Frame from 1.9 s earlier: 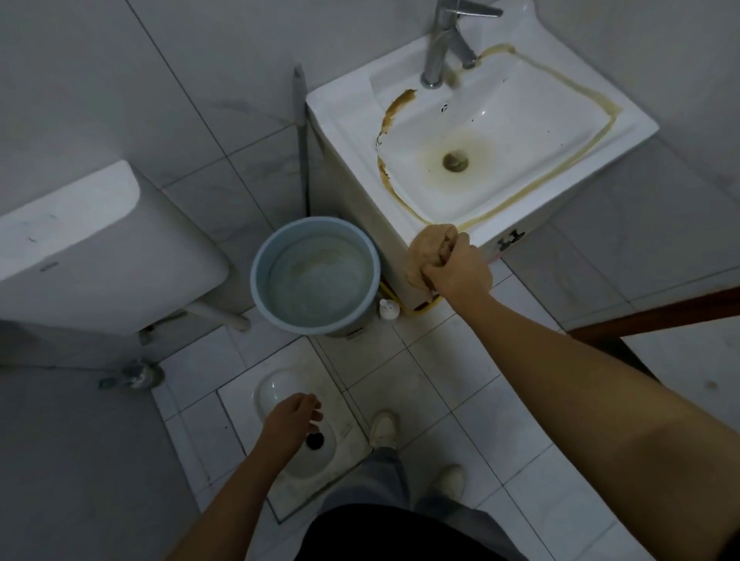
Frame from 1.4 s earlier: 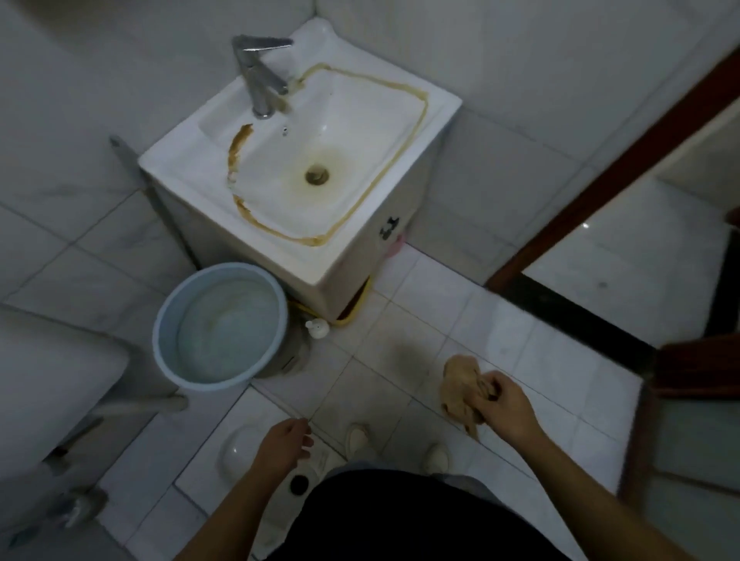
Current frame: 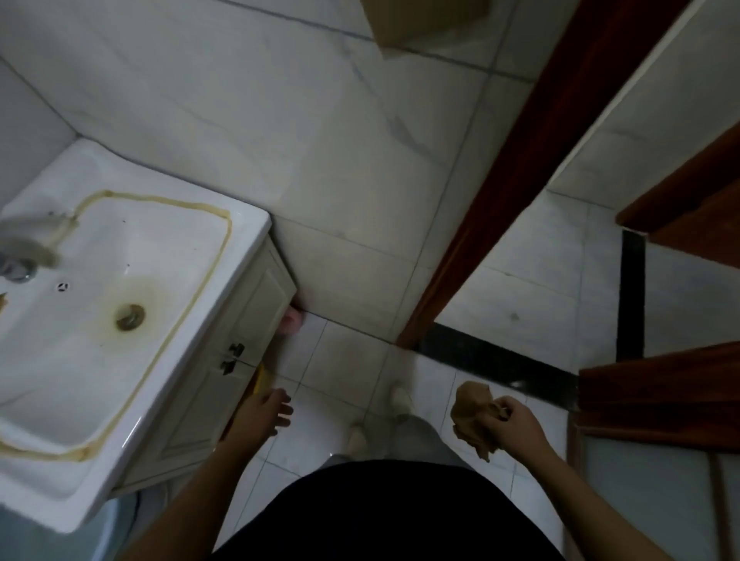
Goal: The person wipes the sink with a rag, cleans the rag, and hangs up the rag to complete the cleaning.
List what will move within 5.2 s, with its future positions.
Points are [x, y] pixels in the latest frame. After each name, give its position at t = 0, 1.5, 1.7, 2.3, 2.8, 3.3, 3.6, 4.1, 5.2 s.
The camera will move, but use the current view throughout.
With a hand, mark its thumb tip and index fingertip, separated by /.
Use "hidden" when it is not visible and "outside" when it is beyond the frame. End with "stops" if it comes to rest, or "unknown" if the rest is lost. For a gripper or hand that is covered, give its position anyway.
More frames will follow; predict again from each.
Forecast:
brown rag: [474, 416] [69, 322] [74, 320] [139, 323] [109, 314] [95, 322] [74, 321] [85, 349] [138, 347]
left hand: [281, 396]/[290, 408] [61, 318]/[63, 328] [44, 346]/[44, 348] [86, 368]/[90, 372] [77, 357]/[70, 370] [70, 350]/[73, 354] [16, 355]/[26, 362] [6, 361]/[15, 370] [127, 373]/[125, 367]
right hand: [478, 420]/[487, 420] [81, 308]/[72, 305] [91, 282]/[80, 287] [150, 273]/[151, 281] [95, 276]/[98, 286] [79, 299]/[116, 295] [59, 284]/[111, 291] [87, 293]/[102, 298] [157, 326]/[152, 319]

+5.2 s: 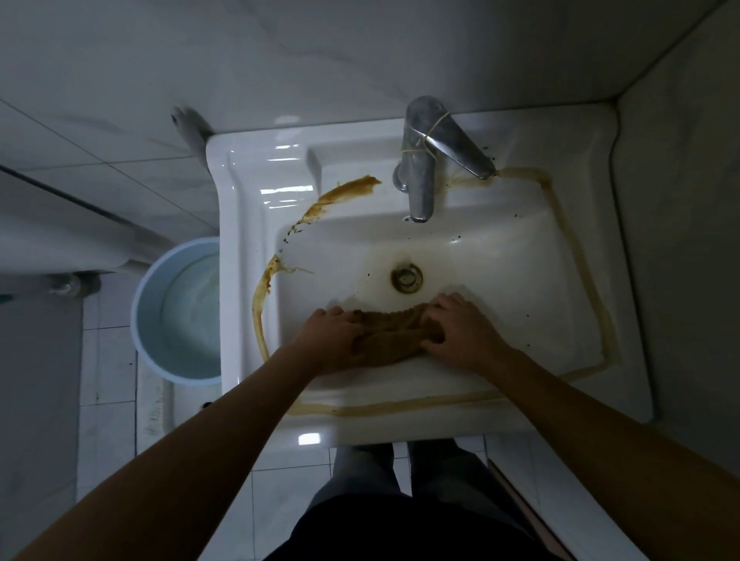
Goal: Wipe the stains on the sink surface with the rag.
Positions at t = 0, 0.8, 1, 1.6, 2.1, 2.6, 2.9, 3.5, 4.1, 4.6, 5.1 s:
brown rag: [391, 335] [404, 320] [401, 315] [369, 314] [354, 318] [351, 273] [315, 208] [318, 188] [316, 190] [346, 193] [267, 297]
left hand: [364, 350]/[364, 329] [362, 293]/[348, 297] [358, 310]/[349, 307] [334, 304]/[338, 305] [283, 341]/[284, 330] [249, 329]/[235, 302] [251, 316]/[244, 295] [252, 317]/[246, 297] [251, 317]/[247, 297] [251, 319]/[246, 298] [264, 363]/[256, 331]
right hand: [423, 345]/[424, 325] [454, 292]/[464, 296] [445, 304]/[461, 306] [383, 297]/[381, 292] [366, 328]/[374, 305] [357, 269]/[360, 251] [339, 219]/[344, 185] [315, 203]/[332, 176] [321, 211]/[331, 184] [353, 218]/[359, 191] [279, 314]/[273, 291]

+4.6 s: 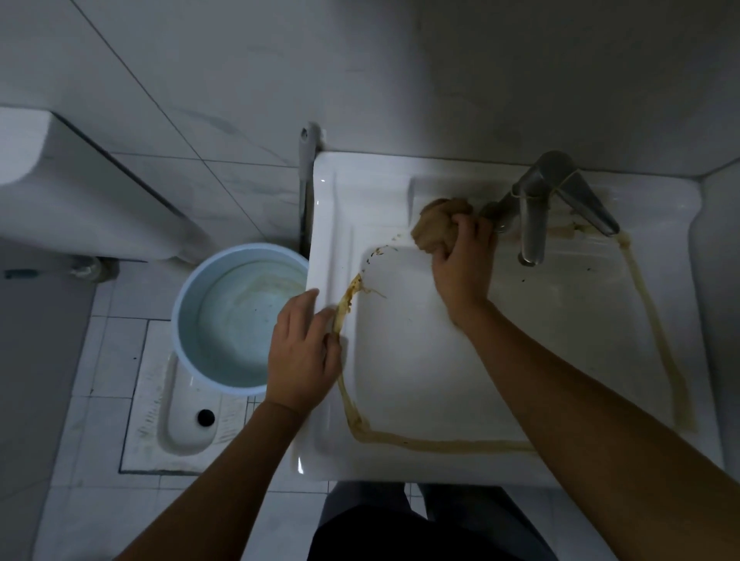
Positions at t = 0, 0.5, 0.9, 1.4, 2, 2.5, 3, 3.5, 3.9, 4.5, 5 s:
brown rag: [438, 224] [351, 315] [347, 281] [360, 353] [366, 413] [357, 430] [388, 405] [471, 404] [384, 435] [413, 435] [546, 441]
left hand: [331, 335]/[327, 313] [344, 383]/[339, 349] [340, 390]/[336, 352] [338, 411]/[327, 374] [329, 444]/[321, 400] [327, 444]/[320, 401] [356, 415]/[342, 374] [351, 412]/[342, 379] [353, 412]/[342, 383] [351, 414]/[343, 387] [362, 422]/[346, 394]
right hand: [441, 249]/[451, 225] [360, 334]/[358, 310] [352, 306]/[351, 276] [371, 372]/[366, 343] [388, 429]/[369, 403] [374, 445]/[353, 420] [401, 415]/[390, 388] [490, 416]/[478, 395] [403, 463]/[388, 427] [420, 455]/[418, 429] [560, 465]/[558, 440]

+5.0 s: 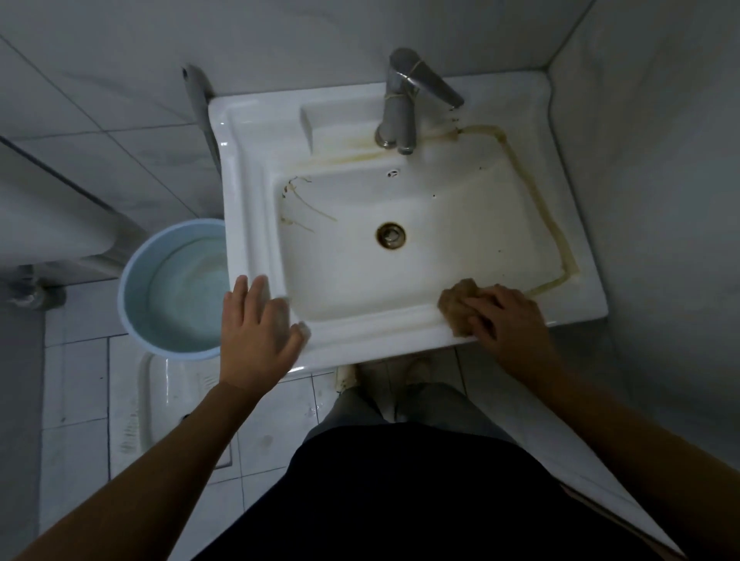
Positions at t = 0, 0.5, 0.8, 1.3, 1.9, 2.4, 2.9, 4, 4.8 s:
brown rag: [460, 307] [441, 313] [535, 289] [469, 309] [535, 253] [522, 211] [497, 163] [426, 137] [407, 166]
left hand: [298, 326]/[281, 308] [426, 333]/[409, 316] [421, 334]/[406, 314] [423, 332]/[405, 314] [437, 321]/[415, 310] stops
right hand: [473, 321]/[470, 304] [454, 326]/[445, 309] [551, 303]/[544, 290] [486, 319]/[473, 302] [550, 271]/[541, 256] [537, 227]/[530, 216] [515, 174]/[507, 167] [434, 156]/[434, 128] [424, 177]/[414, 156]

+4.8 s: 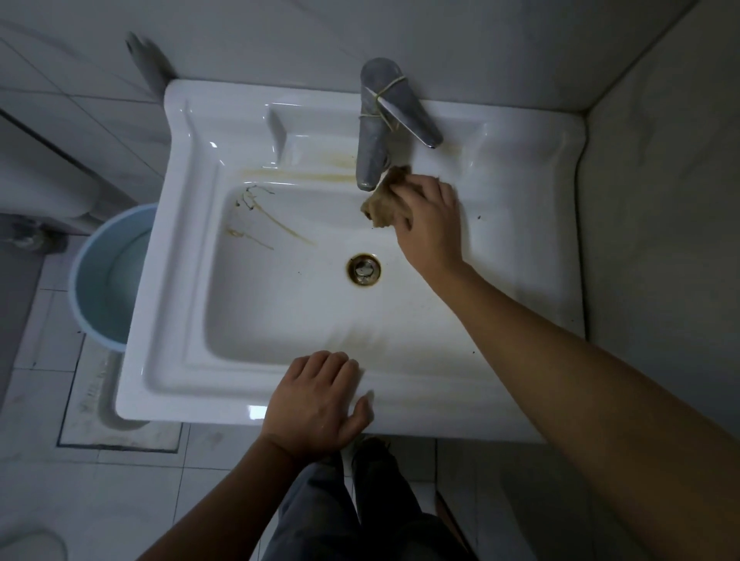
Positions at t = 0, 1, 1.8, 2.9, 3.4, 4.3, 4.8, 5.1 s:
brown rag: [385, 199] [325, 179] [275, 191] [265, 161] [220, 248] [354, 386] [506, 390] [491, 378]
left hand: [367, 393]/[352, 375] [205, 344]/[201, 317] [203, 345]/[208, 316] [204, 347]/[206, 318] [205, 344]/[207, 320] [245, 363]/[246, 339] [349, 406]/[348, 381] [350, 400]/[344, 373]
right hand: [402, 216]/[397, 189] [330, 197]/[339, 164] [290, 207]/[278, 179] [273, 175]/[278, 142] [235, 260]/[224, 243] [363, 406]/[357, 373] [515, 407]/[513, 382] [498, 392]/[502, 367]

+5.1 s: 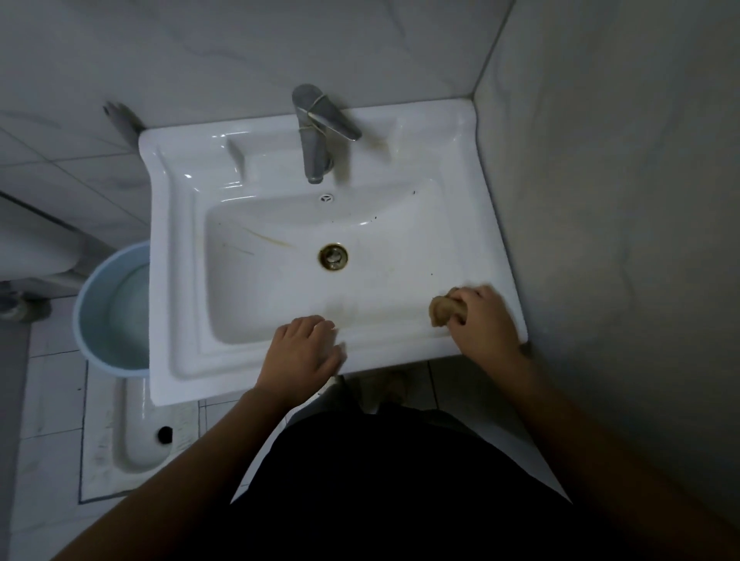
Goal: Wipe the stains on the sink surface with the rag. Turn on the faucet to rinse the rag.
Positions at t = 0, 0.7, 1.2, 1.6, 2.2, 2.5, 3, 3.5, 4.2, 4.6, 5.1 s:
brown rag: [445, 309] [371, 278] [368, 219] [377, 220] [370, 224] [361, 229] [334, 240] [325, 221] [321, 224] [318, 226] [334, 215]
left hand: [339, 347]/[331, 332] [279, 304]/[275, 290] [343, 134]/[318, 93] [360, 134]/[329, 104] [354, 125]/[330, 95] [286, 186]/[273, 164] [280, 262]/[282, 263] [308, 202]/[314, 217] [315, 205]/[308, 214] [268, 223]/[268, 226] [327, 230]/[328, 224]
right hand: [452, 317]/[452, 299] [372, 281]/[376, 279] [367, 222]/[369, 215] [378, 223]/[378, 219] [372, 227]/[371, 222] [363, 232]/[362, 227] [337, 235]/[338, 236] [333, 202]/[325, 206] [331, 208]/[323, 219] [362, 191]/[351, 202] [326, 192]/[338, 190]

